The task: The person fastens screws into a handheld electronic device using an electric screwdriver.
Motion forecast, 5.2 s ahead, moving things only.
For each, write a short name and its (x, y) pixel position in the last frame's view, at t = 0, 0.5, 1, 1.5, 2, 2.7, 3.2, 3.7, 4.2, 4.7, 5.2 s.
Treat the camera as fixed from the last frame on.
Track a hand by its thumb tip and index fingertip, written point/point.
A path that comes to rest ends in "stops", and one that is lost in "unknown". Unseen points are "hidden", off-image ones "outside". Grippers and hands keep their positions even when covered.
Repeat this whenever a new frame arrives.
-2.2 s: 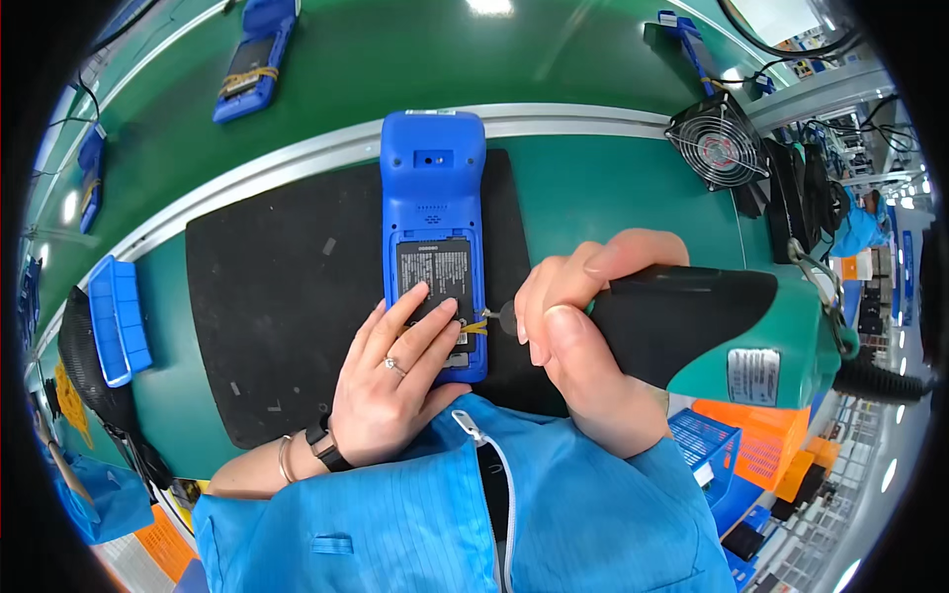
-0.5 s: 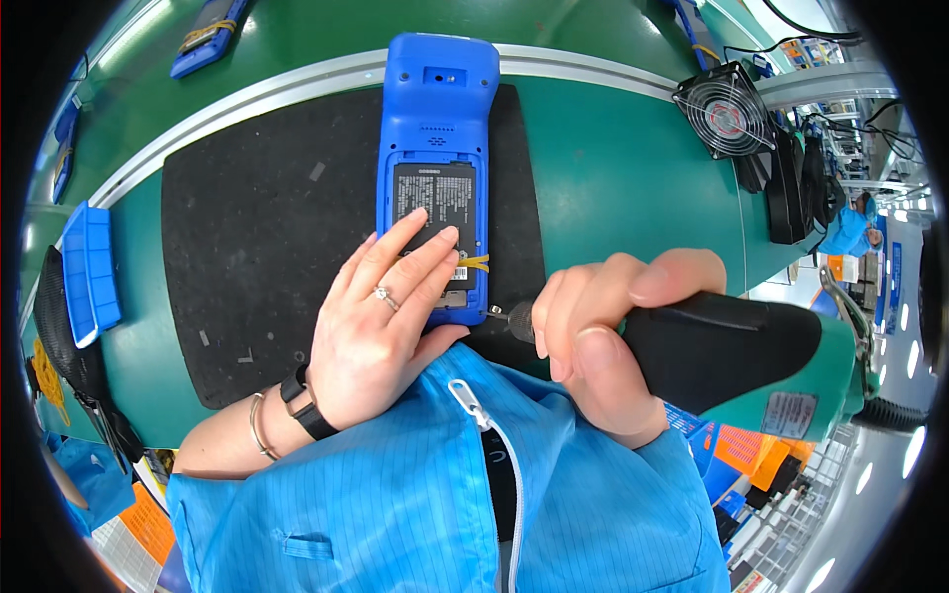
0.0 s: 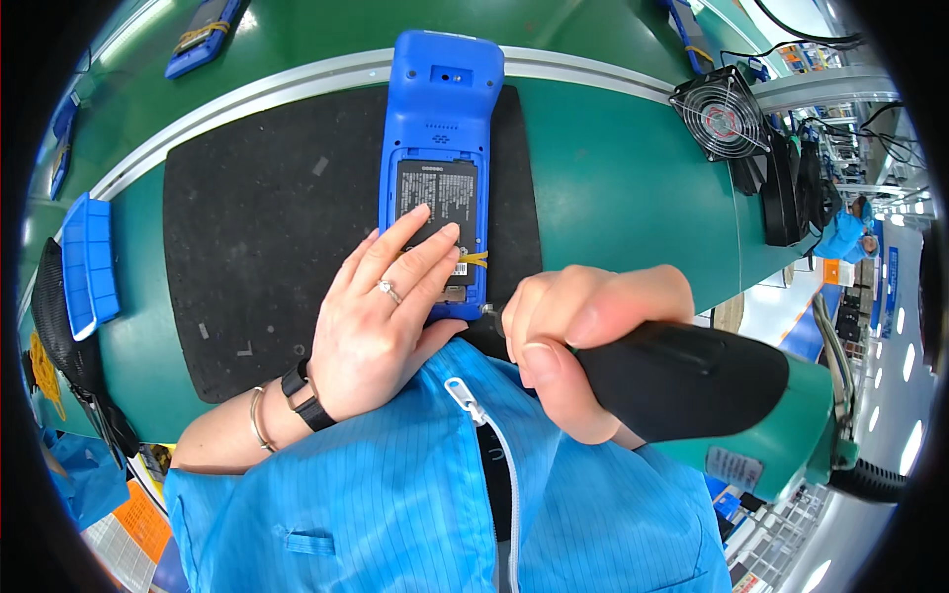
green and black electric screwdriver: (697, 388) (726, 358) (764, 318) (642, 184) (553, 218) (614, 287) (525, 412) (569, 306) (743, 260) (737, 206) (739, 227)
blue handheld terminal with rubber band: (439, 175) (439, 175) (439, 179) (442, 175) (455, 178) (457, 179) (465, 174) (449, 168) (446, 179) (443, 125) (390, 21)
right hand: (524, 356)/(574, 336) (590, 333)/(644, 301) (652, 298)/(716, 170) (432, 183)/(456, 86) (361, 239)/(363, 149) (427, 319)/(470, 196) (371, 380)/(363, 333) (375, 320)/(382, 290) (603, 255)/(654, 137) (706, 178)/(727, 143) (714, 194)/(725, 157)

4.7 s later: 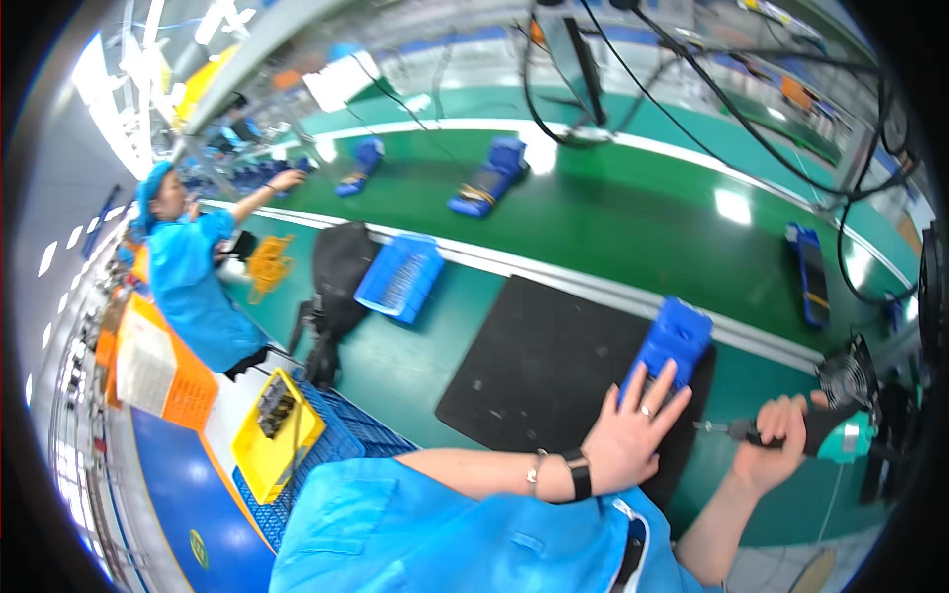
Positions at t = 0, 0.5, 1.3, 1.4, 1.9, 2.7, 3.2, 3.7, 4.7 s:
green and black electric screwdriver: (808, 433) (804, 446) (784, 464) (777, 458) (778, 428) (782, 405) (791, 417) (791, 420) (798, 431)
blue handheld terminal with rubber band: (667, 353) (658, 268) (562, 186) stops
blue handheld terminal with rubber band: (810, 274) (810, 274) (795, 257) (790, 254) (770, 247) (658, 382) (639, 379) (638, 377) (636, 372)
left hand: (649, 454)/(684, 389) (657, 309)/(661, 249) (800, 307)/(801, 266) (801, 315)/(800, 281) (752, 264)/(758, 214) (591, 414)/(608, 365) (614, 427)/(630, 388) unknown
right hand: (792, 413)/(814, 391) (792, 422)/(808, 400) (750, 436)/(775, 420) (748, 435)/(769, 416) (751, 414)/(765, 397) (752, 393)/(770, 379) (770, 405)/(789, 385) (775, 405)/(791, 386) (782, 416)/(799, 393)

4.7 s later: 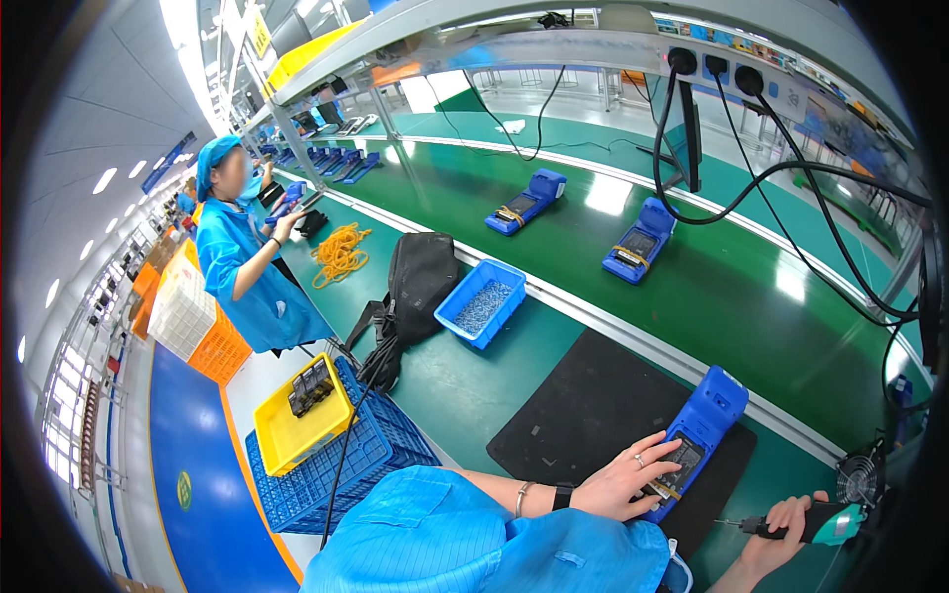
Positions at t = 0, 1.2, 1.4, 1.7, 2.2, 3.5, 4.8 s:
green and black electric screwdriver: (808, 523) (787, 495) (784, 496) (784, 490) (784, 509) (761, 534) (765, 454)
blue handheld terminal with rubber band: (691, 442) (714, 431) (713, 432) (710, 432) (710, 432) (710, 432) (701, 429)
left hand: (654, 500)/(678, 464) (625, 506)/(658, 497) (627, 507)/(657, 497) (627, 506)/(656, 495) (628, 507)/(654, 496) (630, 505)/(654, 494) (577, 419)/(599, 405)
right hand: (799, 507)/(819, 489) (752, 473)/(781, 454) (743, 467)/(771, 453) (731, 460)/(756, 447) (755, 493)/(784, 476) (712, 513)/(741, 504) (709, 436)/(737, 407)

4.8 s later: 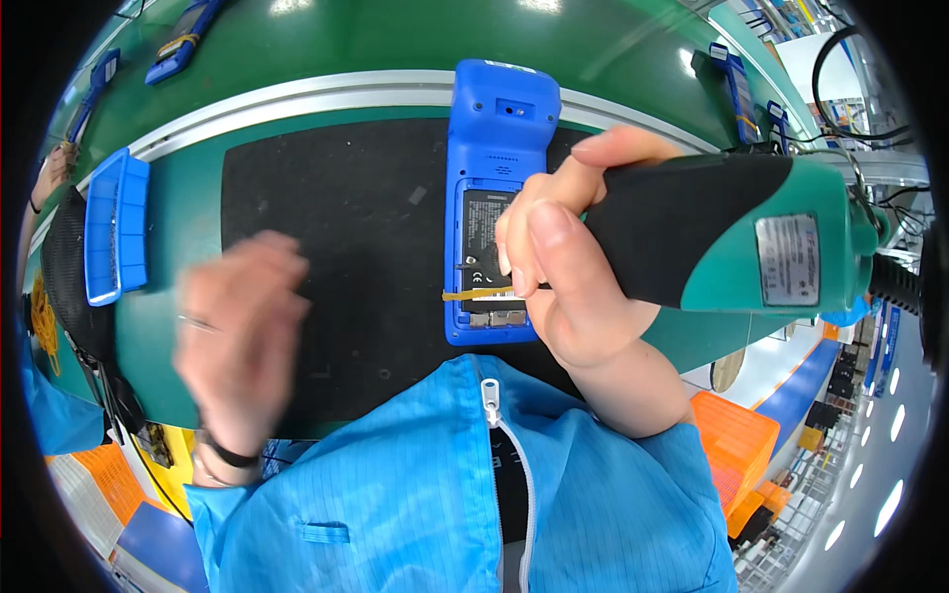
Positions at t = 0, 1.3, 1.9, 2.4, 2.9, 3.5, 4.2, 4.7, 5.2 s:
green and black electric screwdriver: (704, 234) (680, 229) (661, 239) (730, 246) (671, 369) (653, 387) (662, 368) (719, 377) (809, 349)
left hand: (276, 311)/(280, 272) (446, 381)/(483, 346) (451, 381)/(478, 347) (451, 380)/(478, 350) (443, 399)/(478, 365) (443, 397)/(476, 364) (444, 398)/(475, 365) (420, 371)/(426, 348) (155, 274)/(156, 264)
right hand: (530, 218)/(571, 131) (512, 210)/(558, 139) (459, 235)/(499, 186) (567, 223)/(624, 152) (501, 359)/(545, 286) (487, 382)/(526, 316) (479, 355)/(528, 309) (577, 374)/(648, 262) (769, 317)/(807, 246)

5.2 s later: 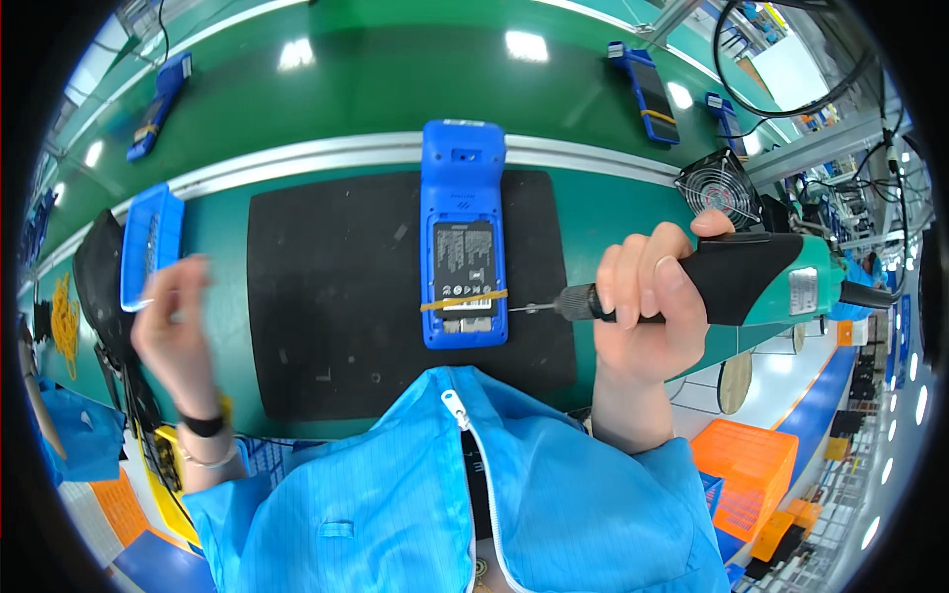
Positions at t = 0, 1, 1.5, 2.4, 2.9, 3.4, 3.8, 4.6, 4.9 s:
green and black electric screwdriver: (719, 282) (709, 252) (702, 251) (652, 249) (651, 254) (665, 246) (685, 242) (660, 245) (649, 227)
blue handheld terminal with rubber band: (464, 234) (451, 225) (445, 236) (313, 72) (294, 71) stops
blue handheld terminal with rubber band: (647, 93) (647, 93) (647, 93) (647, 93) (616, 78) (593, 72) (513, 217) (473, 224) (473, 222)
left hand: (198, 279)/(200, 272) (478, 324)/(474, 236) (479, 338)/(483, 250) (363, 72)/(341, 30) (614, 126)/(590, 64) (502, 74)/(508, 64) (444, 316)/(431, 228) (463, 356)/(481, 323) (464, 357)/(481, 324)
right hand: (662, 260)/(691, 199) (666, 240)/(679, 212) (666, 240)/(670, 208) (616, 241)/(628, 219) (613, 249)/(619, 228) (629, 236)/(635, 218) (634, 240)/(651, 209) (560, 241)/(589, 195) (542, 230)/(570, 186)

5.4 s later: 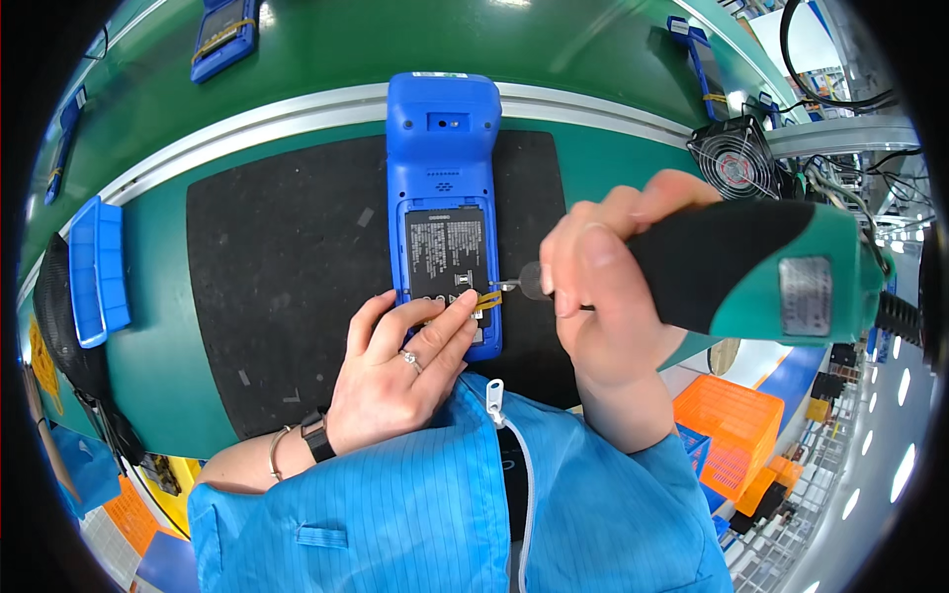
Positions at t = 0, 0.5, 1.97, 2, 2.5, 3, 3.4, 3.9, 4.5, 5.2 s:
green and black electric screwdriver: (719, 270) (733, 376) (723, 403) (717, 402) (699, 412) (689, 436) (702, 397) (723, 402) (594, 337) (569, 340)
blue handheld terminal with rubber band: (445, 216) (461, 233) (462, 255) (462, 255) (462, 255) (462, 255) (462, 255) (447, 251) (384, 239) (383, 238)
right hand: (577, 238)/(633, 197) (641, 362)/(694, 282) (623, 380)/(680, 322) (618, 376)/(676, 317) (562, 396)/(611, 347) (555, 406)/(618, 381) (570, 396)/(638, 359) (600, 402)/(700, 274) (410, 319)/(437, 214) (395, 303)/(413, 249)

